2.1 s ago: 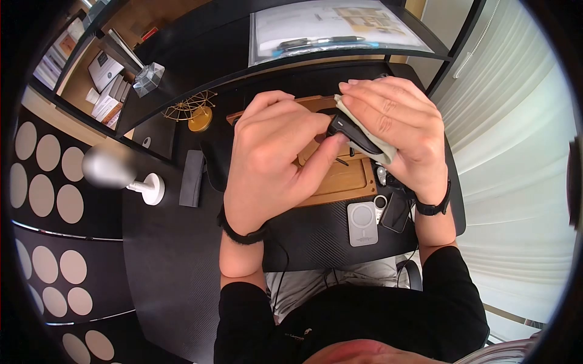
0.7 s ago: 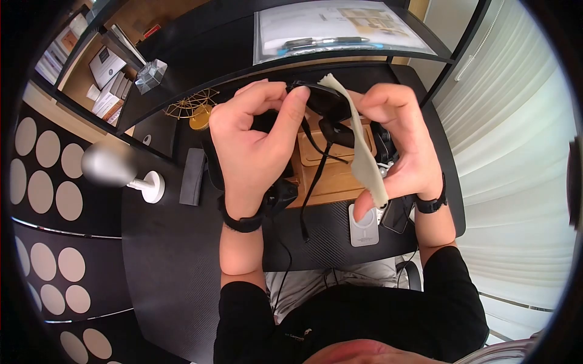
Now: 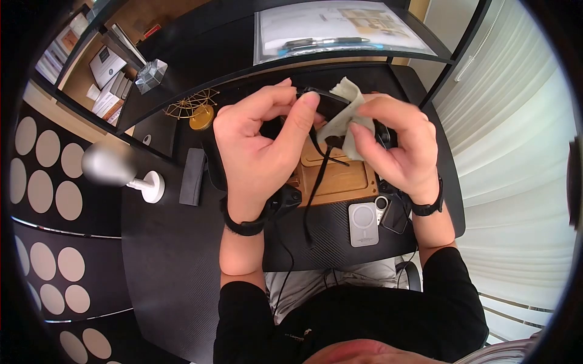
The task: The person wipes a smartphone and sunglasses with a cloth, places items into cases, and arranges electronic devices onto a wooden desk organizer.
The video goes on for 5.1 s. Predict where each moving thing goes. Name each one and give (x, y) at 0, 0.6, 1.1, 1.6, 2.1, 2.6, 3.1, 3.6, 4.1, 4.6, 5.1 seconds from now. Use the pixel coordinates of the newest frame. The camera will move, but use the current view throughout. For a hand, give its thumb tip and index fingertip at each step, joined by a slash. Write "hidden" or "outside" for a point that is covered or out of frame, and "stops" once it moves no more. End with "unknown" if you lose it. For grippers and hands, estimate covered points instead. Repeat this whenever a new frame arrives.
black sunglasses: (330, 116) (346, 111) (354, 115) (340, 126) (360, 166) (363, 146) (351, 135) (343, 127) (307, 94) (327, 106) (345, 117)
pale green cleaning cloth: (344, 120) (350, 132) (361, 133) (364, 157) (385, 98) (374, 112) (369, 109) (376, 109) (337, 124) (339, 121) (360, 123)
left hand: (311, 97)/(304, 102) (331, 114)/(331, 108) (334, 117)/(332, 111) (329, 122)/(327, 119) (348, 157)/(337, 152) (346, 137)/(342, 124) (337, 124)/(335, 114) (326, 117)/(325, 109) (309, 102)/(307, 93) (323, 112)/(327, 101) (342, 126)/(342, 116)
right hand: (355, 129)/(352, 107) (358, 126)/(349, 105) (355, 127)/(386, 110) (361, 136)/(385, 140) (389, 97)/(377, 78) (376, 117)/(366, 92) (369, 122)/(378, 107) (377, 125)/(396, 114) (370, 145)/(374, 137) (351, 139)/(348, 109) (355, 129)/(350, 104)

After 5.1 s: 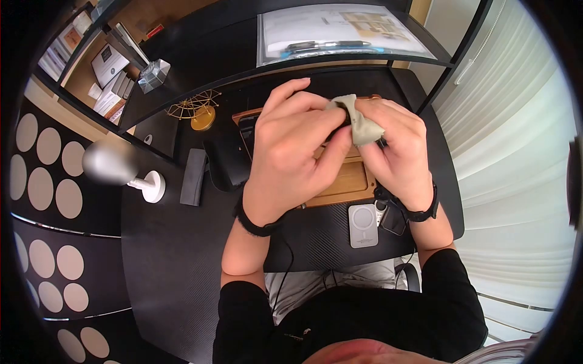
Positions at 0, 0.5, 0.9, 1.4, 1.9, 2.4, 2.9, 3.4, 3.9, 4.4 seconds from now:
black sunglasses: (347, 118) (349, 121) (350, 133) (366, 119) (357, 121) (354, 139) (339, 137) (329, 126) (346, 138) (346, 145)
pale green cleaning cloth: (362, 125) (365, 127) (372, 107) (395, 87) (392, 104) (392, 131) (379, 132) (400, 111) (389, 128) (385, 138)
left hand: (344, 127)/(345, 118) (345, 135)/(347, 123) (316, 111)/(317, 87) (336, 111)/(354, 106) (336, 114)/(354, 119) (333, 132)/(347, 129) (316, 139)/(320, 130) (305, 129)/(320, 126) (326, 139)/(337, 137) (328, 145)/(335, 139)
right hand: (356, 130)/(352, 106) (361, 129)/(361, 116) (372, 114)/(365, 102) (398, 107)/(404, 72) (383, 125)/(386, 94) (378, 163)/(368, 125) (370, 154)/(367, 130) (384, 131)/(387, 92) (374, 156)/(372, 108) (371, 168)/(363, 130)

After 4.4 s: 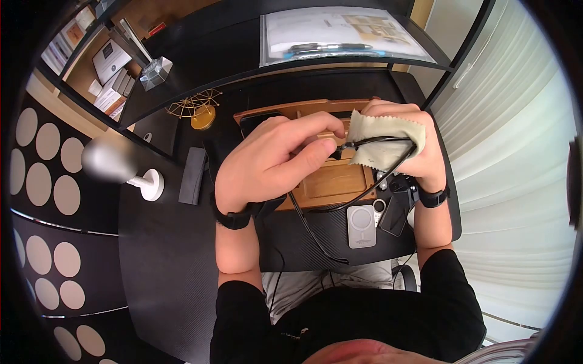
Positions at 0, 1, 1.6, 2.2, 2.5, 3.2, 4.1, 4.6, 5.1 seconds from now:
black sunglasses: (348, 145) (339, 135) (332, 136) (338, 138) (342, 142) (336, 142) (334, 135) (318, 129) (346, 139)
pale green cleaning cloth: (386, 139) (381, 130) (395, 130) (396, 134) (385, 139) (372, 145) (369, 137) (391, 126) (396, 132)
left hand: (331, 144)/(336, 139) (318, 139)/(319, 123) (306, 134)/(322, 125) (314, 138)/(329, 129) (320, 140)/(334, 135) (318, 141)/(324, 128) (314, 137)/(314, 121) (289, 130)/(302, 119) (326, 141)/(339, 139)
right hand: (372, 168)/(364, 131) (374, 143)/(376, 123) (382, 155)/(382, 119) (378, 157)/(383, 123) (365, 159)/(369, 126) (354, 161)/(358, 135) (364, 146)/(364, 131) (369, 142)/(376, 116) (369, 155)/(378, 129)

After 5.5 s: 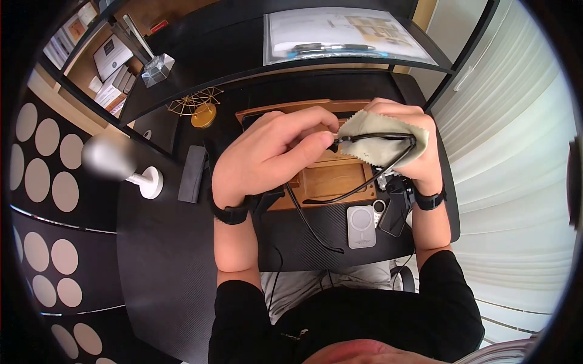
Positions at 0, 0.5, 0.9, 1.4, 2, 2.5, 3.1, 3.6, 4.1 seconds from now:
black sunglasses: (344, 139) (339, 137) (335, 137) (319, 132) (330, 132) (331, 130) (354, 105) (337, 123) (294, 97)
pale green cleaning cloth: (383, 139) (376, 139) (366, 141) (383, 131) (373, 134) (373, 140) (392, 113) (377, 128) (405, 111)
left hand: (326, 137)/(331, 135) (324, 137)/(327, 129) (316, 135)/(313, 122) (294, 131)/(299, 115) (306, 130)/(312, 116) (304, 118)/(306, 108) (311, 199)/(314, 83) (318, 144)/(306, 101) (269, 118)/(253, 82)
right hand: (367, 158)/(363, 130) (358, 157)/(358, 133) (360, 152)/(363, 135) (380, 147)/(376, 127) (352, 175)/(342, 127) (350, 164)/(351, 120) (378, 134)/(380, 90) (388, 172)/(342, 107) (423, 86)/(393, 91)

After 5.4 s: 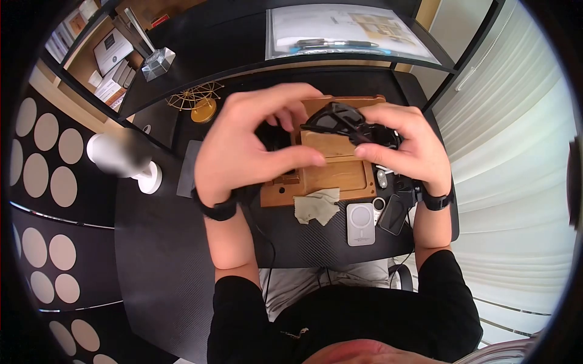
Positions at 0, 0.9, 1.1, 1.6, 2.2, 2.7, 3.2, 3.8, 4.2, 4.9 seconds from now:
black sunglasses: (355, 127) (394, 124) (395, 130) (398, 152) (446, 131) (448, 155) (410, 149) (419, 145) (388, 124) (367, 134)
black leather glasses case: hidden (232, 153) (232, 153) (191, 157) (367, 125) (368, 161) (362, 169) (347, 151) stops
left hand: (317, 159)/(314, 101) (214, 156)/(202, 151) (215, 166)/(207, 170) (136, 144)/(134, 139) (336, 99)/(330, 90) (354, 123)/(357, 118) (335, 116)/(344, 112) (325, 103)/(331, 98) (323, 97)/(331, 92) (317, 106)/(329, 101)
right hand: (358, 155)/(353, 121) (395, 153)/(394, 115) (398, 157)/(395, 117) (402, 170)/(395, 137) (444, 173)/(459, 118) (461, 184)/(457, 137) (417, 161)/(409, 129) (435, 181)/(423, 127) (444, 148)/(405, 96) (392, 141)/(388, 115)

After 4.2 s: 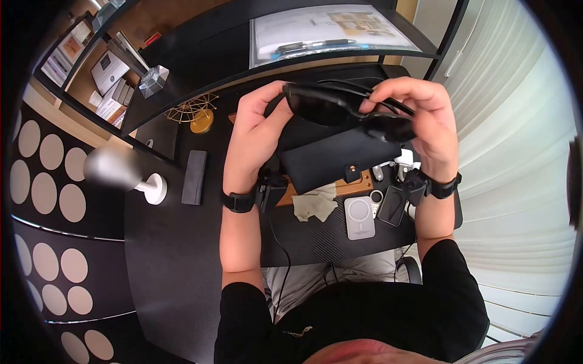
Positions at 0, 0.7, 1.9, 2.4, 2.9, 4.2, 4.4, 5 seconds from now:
black sunglasses: (355, 114) (342, 127) hidden hidden hidden hidden hidden hidden
black leather glasses case: (332, 146) (332, 149) (324, 98) (316, 106) (306, 85) (311, 97) (307, 92) (310, 91)
left hand: (299, 97)/(307, 92) (295, 106)/(307, 101) (286, 113)/(280, 70) (262, 100)/(257, 79) (262, 94)/(239, 62) (293, 102)/(273, 79) (288, 96)/(264, 75) (290, 95)/(266, 74)
right hand: (411, 129)/(372, 85) (368, 130)/(362, 107) (389, 74)/(380, 55) (368, 97)/(369, 78) (400, 107)/(416, 31) (344, 125)/(343, 115) (333, 129)/(331, 119) (336, 132)/(336, 124)

